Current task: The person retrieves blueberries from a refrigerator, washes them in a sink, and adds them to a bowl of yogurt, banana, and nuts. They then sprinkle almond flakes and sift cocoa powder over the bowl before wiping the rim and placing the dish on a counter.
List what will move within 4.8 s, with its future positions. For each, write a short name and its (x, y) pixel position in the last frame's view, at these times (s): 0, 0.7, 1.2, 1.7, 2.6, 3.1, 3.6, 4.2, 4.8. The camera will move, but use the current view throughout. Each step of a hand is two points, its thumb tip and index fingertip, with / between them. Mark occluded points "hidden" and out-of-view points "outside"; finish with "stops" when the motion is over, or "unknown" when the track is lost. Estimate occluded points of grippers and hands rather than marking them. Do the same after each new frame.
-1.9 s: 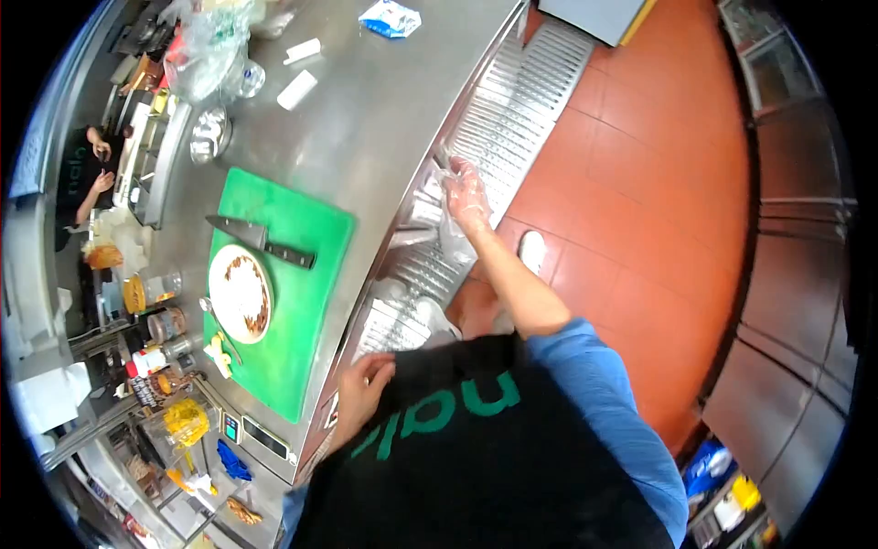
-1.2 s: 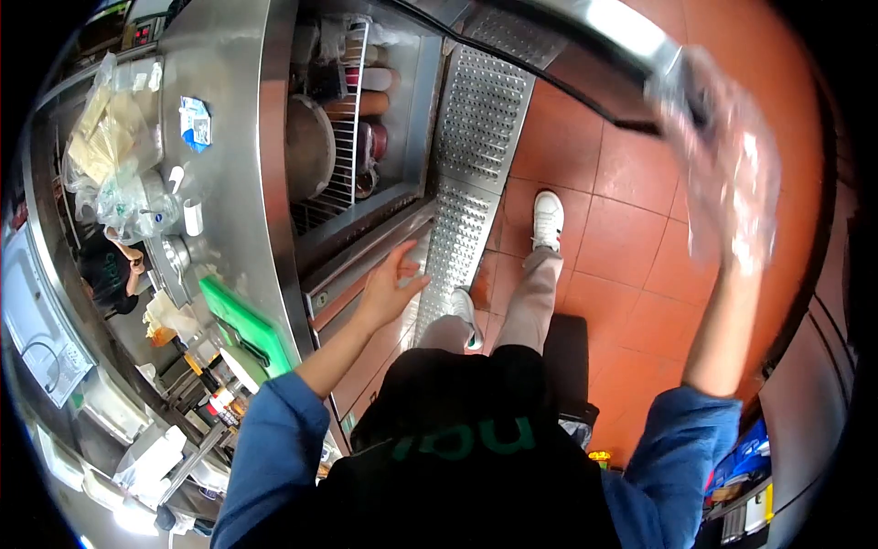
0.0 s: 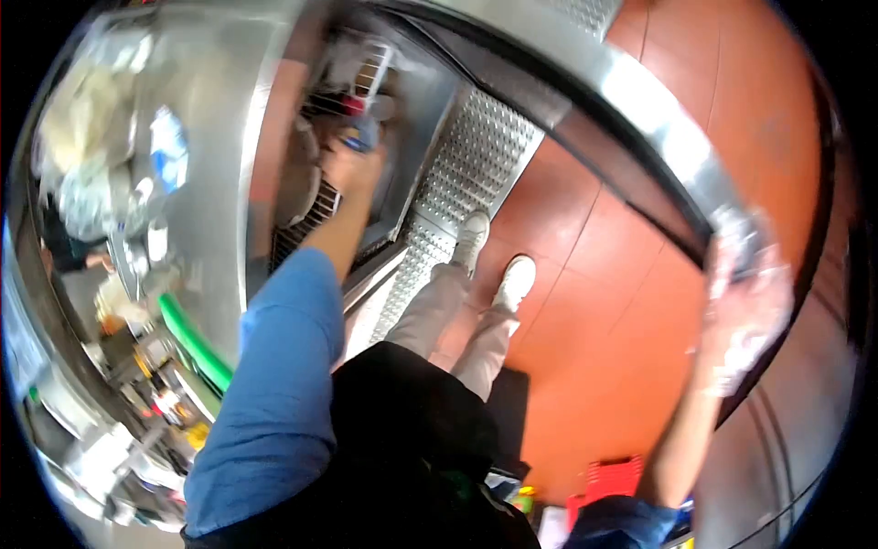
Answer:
clear plastic blueberry container: (358, 133) (145, 444) (178, 388) (172, 381) (156, 393) (140, 378) (158, 370) (158, 368) (129, 406)
left hand: (378, 148)/(327, 139) (208, 404)/(157, 379) (212, 355)/(201, 334) (204, 352)/(201, 345) (210, 331)/(216, 321) (194, 336)/(195, 336) (195, 342)/(197, 339) (195, 340)/(198, 337) (177, 348)/(177, 335)
right hand: (737, 234)/(759, 212) (178, 405)/(170, 367) (196, 342)/(194, 317) (207, 337)/(195, 319) (161, 375)/(148, 365) (137, 314)/(120, 308) (184, 350)/(156, 336) (189, 332)/(185, 327) (139, 383)/(144, 368)

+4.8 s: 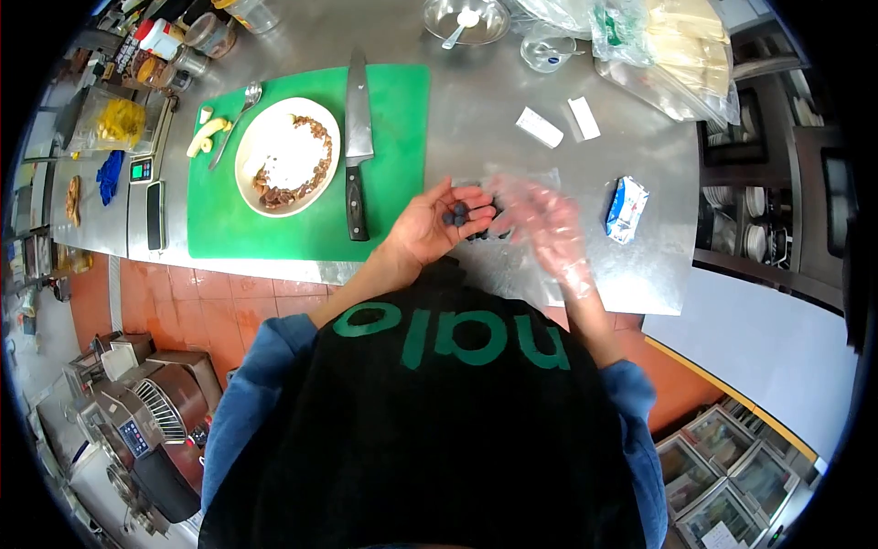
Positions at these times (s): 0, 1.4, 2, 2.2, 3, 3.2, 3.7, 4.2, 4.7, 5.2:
handful of blueberries: (457, 214) (443, 215) (442, 202) hidden hidden hidden hidden hidden (444, 212) (457, 229)
left hand: (441, 176)/(476, 194) (432, 178)/(466, 194) (410, 164)/(463, 171) unknown
right hand: (492, 209)/(485, 192) (504, 204)/(502, 196) (498, 245)/(504, 216) (494, 239)/(499, 215) (502, 234)/(499, 219) (505, 235)/(501, 220) (506, 245)/(499, 232) (508, 243)/(501, 231) (526, 216)/(523, 203) (490, 217)/(489, 200)

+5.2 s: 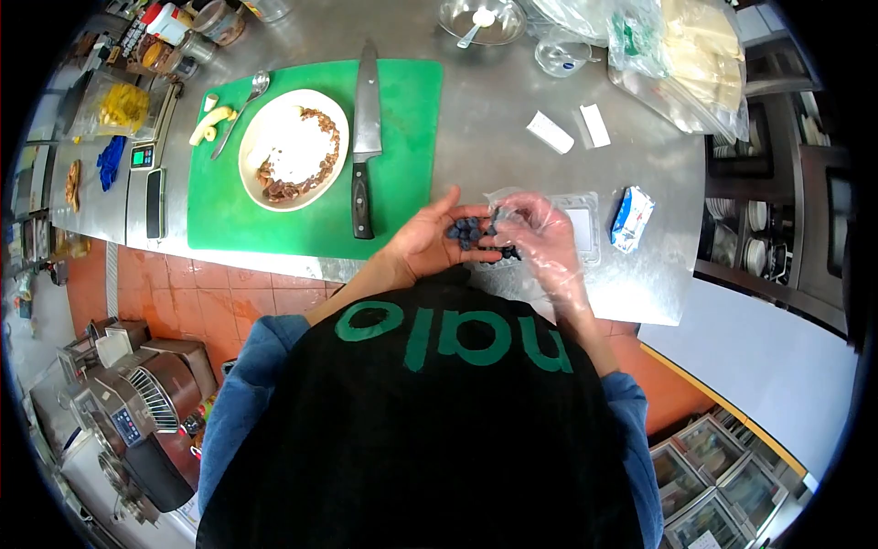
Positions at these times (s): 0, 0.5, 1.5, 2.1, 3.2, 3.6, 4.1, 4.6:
handful of blueberries: (465, 232) (452, 218) (446, 219) (442, 235) (443, 233) (444, 232) (443, 232) hidden
left hand: (451, 185)/(492, 212) (448, 186)/(478, 198) (441, 186)/(471, 197) (449, 204)/(464, 220) stops
right hand: (501, 223)/(500, 205) (551, 226)/(555, 213) (508, 255)/(520, 230) (492, 243)/(491, 218) (494, 237)/(484, 220) (500, 232)/(493, 217) (503, 227)/(500, 215) (506, 228)/(500, 215)

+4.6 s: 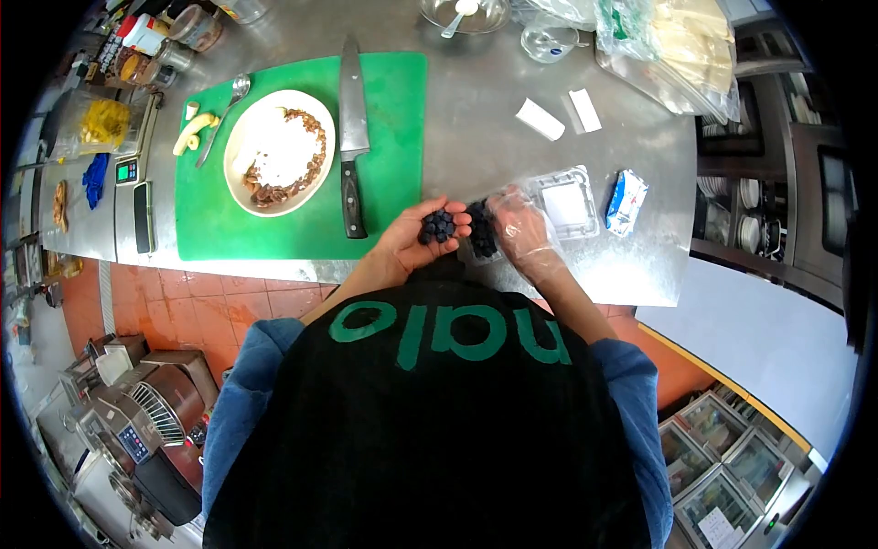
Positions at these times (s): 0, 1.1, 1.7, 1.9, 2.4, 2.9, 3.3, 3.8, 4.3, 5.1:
handful of blueberries: hidden (436, 233) (437, 223) (437, 222) (434, 224) (430, 225) (429, 229) (368, 268) (154, 361) (72, 353)
right hand: (501, 218)/(494, 205) (456, 233)/(450, 215) (513, 238)/(512, 215) (508, 237)/(505, 218) (504, 234)/(502, 222) (478, 244)/(483, 216) (475, 229)/(478, 207) (381, 270)/(372, 252) (118, 346)/(123, 342) (49, 316)/(53, 315)

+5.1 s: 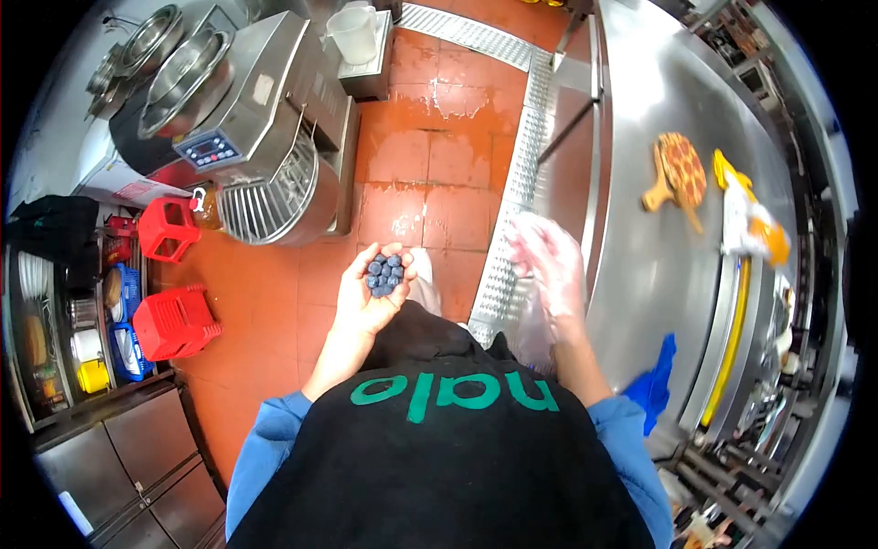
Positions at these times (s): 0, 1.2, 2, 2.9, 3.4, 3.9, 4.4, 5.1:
handful of blueberries: (386, 274) outside outside outside outside outside outside hidden
left hand: (374, 253)/(395, 257) outside outside outside outside outside outside outside
right hand: (530, 238)/(522, 229) outside outside outside outside outside outside outside

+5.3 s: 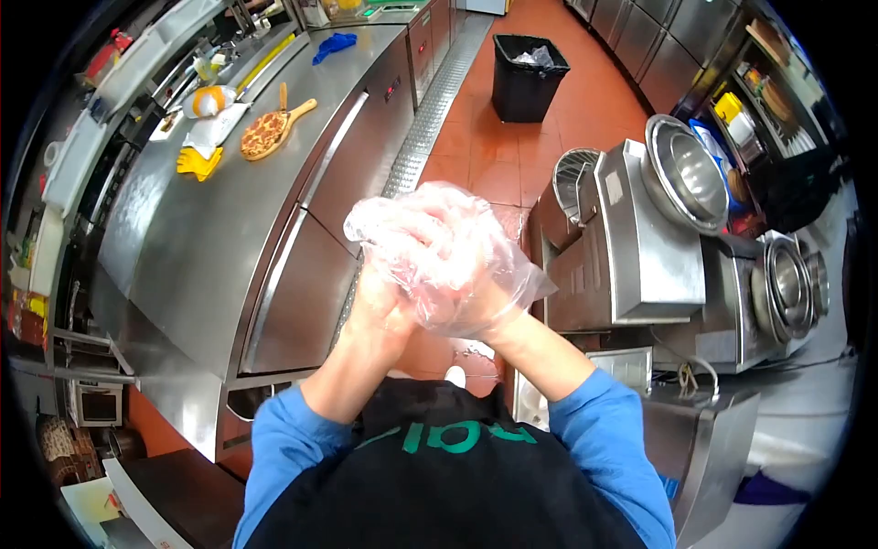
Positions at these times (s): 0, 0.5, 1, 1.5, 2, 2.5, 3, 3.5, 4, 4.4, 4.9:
left hand: (400, 225)/(424, 222) (446, 67)/(459, 68) outside outside outside outside outside outside outside outside outside

